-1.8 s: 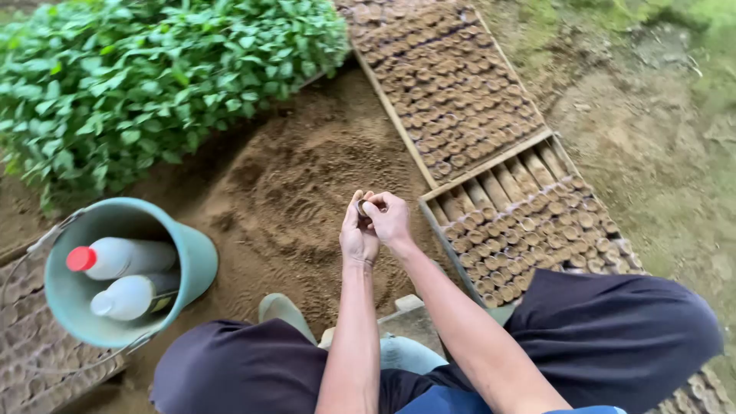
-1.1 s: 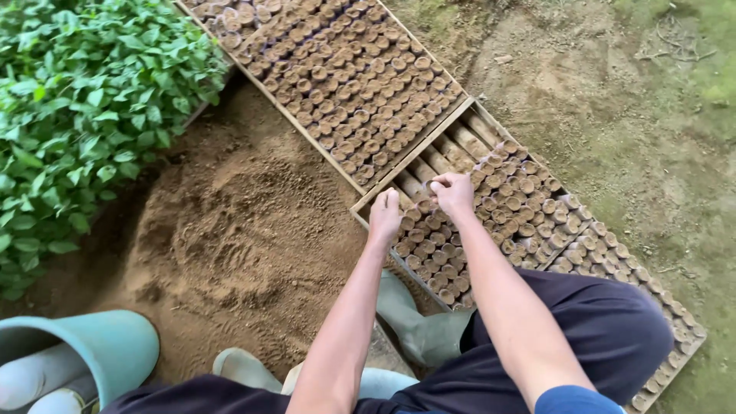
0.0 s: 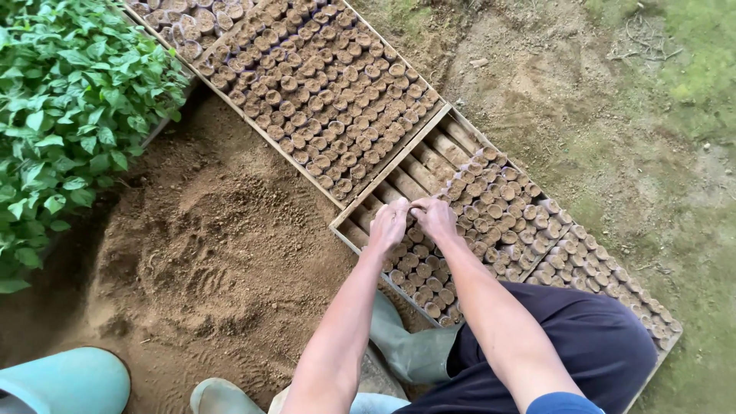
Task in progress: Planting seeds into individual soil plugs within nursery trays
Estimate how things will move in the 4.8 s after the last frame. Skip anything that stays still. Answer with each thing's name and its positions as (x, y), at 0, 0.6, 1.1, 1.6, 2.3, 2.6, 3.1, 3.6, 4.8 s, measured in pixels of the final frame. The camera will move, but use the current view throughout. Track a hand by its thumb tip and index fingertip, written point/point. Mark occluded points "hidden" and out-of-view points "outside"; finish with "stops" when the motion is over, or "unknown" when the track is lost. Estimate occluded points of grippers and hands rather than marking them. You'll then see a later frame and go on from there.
small clear plastic soil plug sleeve: hidden hidden hidden hidden hidden hidden hidden outside (184, 299)
left hand: (406, 197)/(411, 208) (361, 215)/(367, 226) (270, 256)/(265, 251) (135, 320)/(169, 296) (113, 373)/(116, 357) (120, 375)/(122, 361) (134, 366)/(132, 353) (67, 367)/(70, 359) (168, 315)/(177, 309)
right hand: (412, 213)/(408, 208) (416, 206)/(417, 198) (299, 241)/(291, 236) (202, 300)/(214, 300) (69, 377)/(66, 377) (103, 367)/(106, 360) (71, 387)/(79, 371) outside (190, 296)/(189, 293)

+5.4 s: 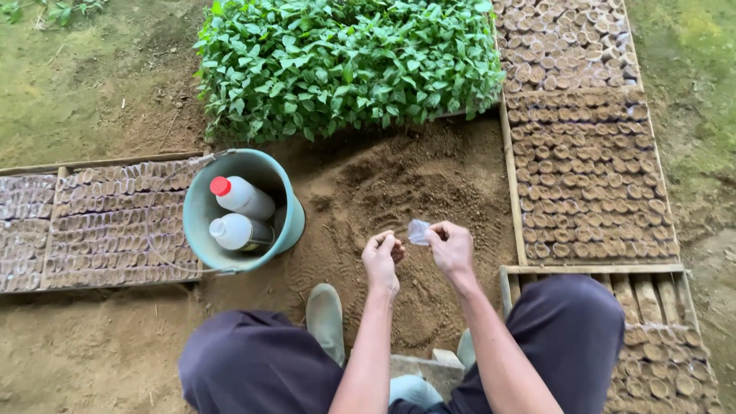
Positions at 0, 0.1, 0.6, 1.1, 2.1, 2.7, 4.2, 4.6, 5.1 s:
small clear plastic soil plug sleeve: (420, 232) (420, 229) (410, 211) (395, 232) (388, 237) (367, 245) (384, 250) (386, 249) (393, 254)
left hand: (393, 235)/(393, 233) (390, 232)/(390, 233) (391, 210)/(393, 209) (379, 241)/(380, 234) (386, 243)/(387, 243) (362, 252)/(363, 250) (383, 254)/(386, 253) stops
right hand: (427, 234)/(425, 234) (429, 229)/(427, 228) (420, 214)/(418, 213) (402, 234)/(400, 233) (392, 242)/(388, 241) (393, 263)/(410, 260) (394, 242)/(390, 242) (397, 244)/(392, 248) (404, 257)/(396, 250)

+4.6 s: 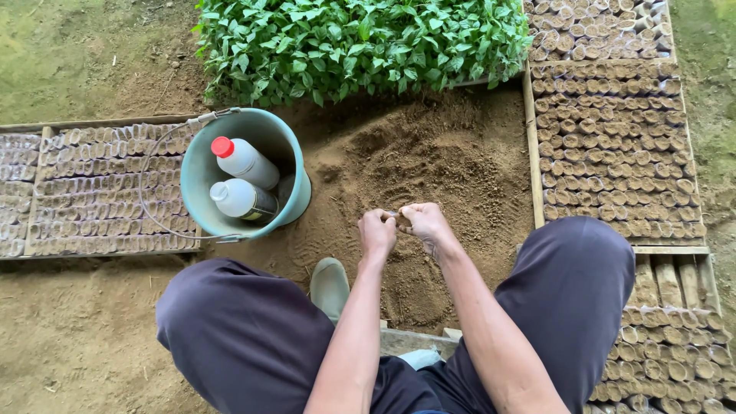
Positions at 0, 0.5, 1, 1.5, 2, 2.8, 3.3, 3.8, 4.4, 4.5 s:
small clear plastic soil plug sleeve: (393, 215) (400, 221) (390, 230) (387, 228) (379, 216) (383, 214) stops
left hand: (393, 222)/(397, 221) (392, 223)/(397, 223) (378, 223)/(381, 224) (384, 215)/(387, 213) (370, 210)/(376, 205) (373, 211)/(380, 205) (375, 207)/(379, 200) stops
right hand: (405, 211)/(400, 215) (412, 224)/(403, 217) (399, 226)/(398, 223) (394, 224)/(395, 217) (439, 178)/(457, 166) (392, 230)/(401, 230) (413, 198)/(413, 200) (401, 203)/(397, 199) stops

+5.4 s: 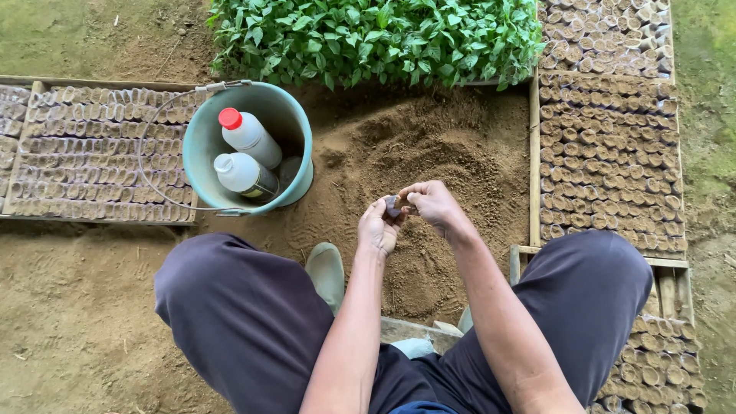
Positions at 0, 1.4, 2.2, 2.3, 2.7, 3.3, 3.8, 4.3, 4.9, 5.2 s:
small clear plastic soil plug sleeve: (392, 207) (381, 213) (389, 197) (389, 197) (391, 196) (391, 198) (386, 200) (378, 200) (395, 201) (396, 201)
left hand: (384, 197)/(387, 198) (370, 204)/(385, 205) (378, 194)/(385, 187) (379, 194)/(385, 186) (379, 192)/(384, 183) (377, 192)/(384, 184) (371, 195)/(384, 191) (363, 195)/(376, 191) (380, 193)/(390, 188) (383, 194)/(391, 188)
right hand: (413, 199)/(402, 194) (390, 229)/(400, 218) (404, 179)/(400, 177) (402, 181)/(397, 179) (406, 184)/(398, 180) (403, 183)/(396, 176) (400, 187)/(400, 183) (403, 235)/(400, 235) (400, 194)/(395, 187) (397, 195)/(389, 190)

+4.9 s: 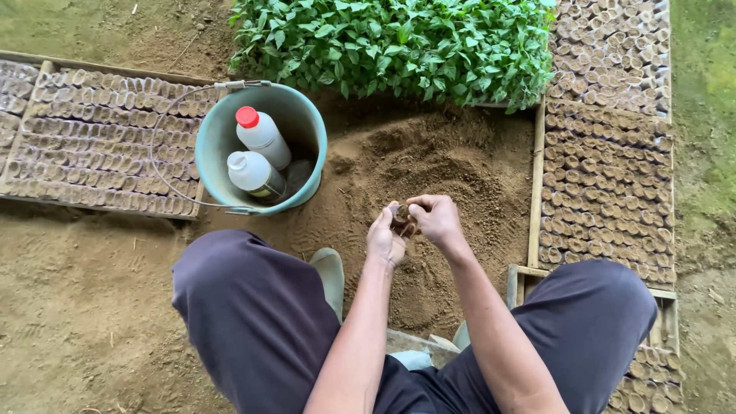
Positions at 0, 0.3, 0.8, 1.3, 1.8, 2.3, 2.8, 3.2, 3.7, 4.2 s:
small clear plastic soil plug sleeve: (401, 215) (402, 215) (406, 212) (413, 214) (425, 212) (456, 231) (503, 278) (581, 306) (586, 316) (590, 323)
left hand: (386, 206)/(396, 201) (389, 206)/(397, 201) (390, 203)/(404, 200) (402, 203)/(413, 202) (418, 205)/(428, 208) (458, 226)/(463, 234) (516, 269)/(516, 278) (566, 290)/(558, 297) (610, 297)/(590, 307) (620, 309)/(597, 318)
right hand: (408, 208)/(404, 202) (405, 210)/(398, 204) (412, 202)/(408, 196) (415, 203)/(414, 194) (438, 200)/(432, 197) (451, 223)/(465, 220) (506, 269)/(509, 266) (590, 301)/(590, 300) (573, 310)/(575, 307) (575, 321)/(574, 314)

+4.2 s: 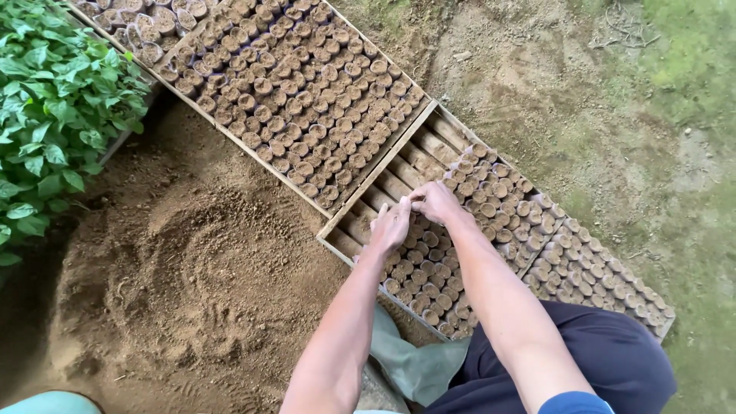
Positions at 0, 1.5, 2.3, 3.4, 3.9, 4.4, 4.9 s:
small clear plastic soil plug sleeve: hidden hidden hidden outside (91, 357) (121, 351) (133, 328)
right hand: (410, 208)/(405, 203) (202, 319)/(198, 309) outside outside (88, 352)/(62, 342) (117, 346)/(83, 351) (129, 317)/(106, 307)

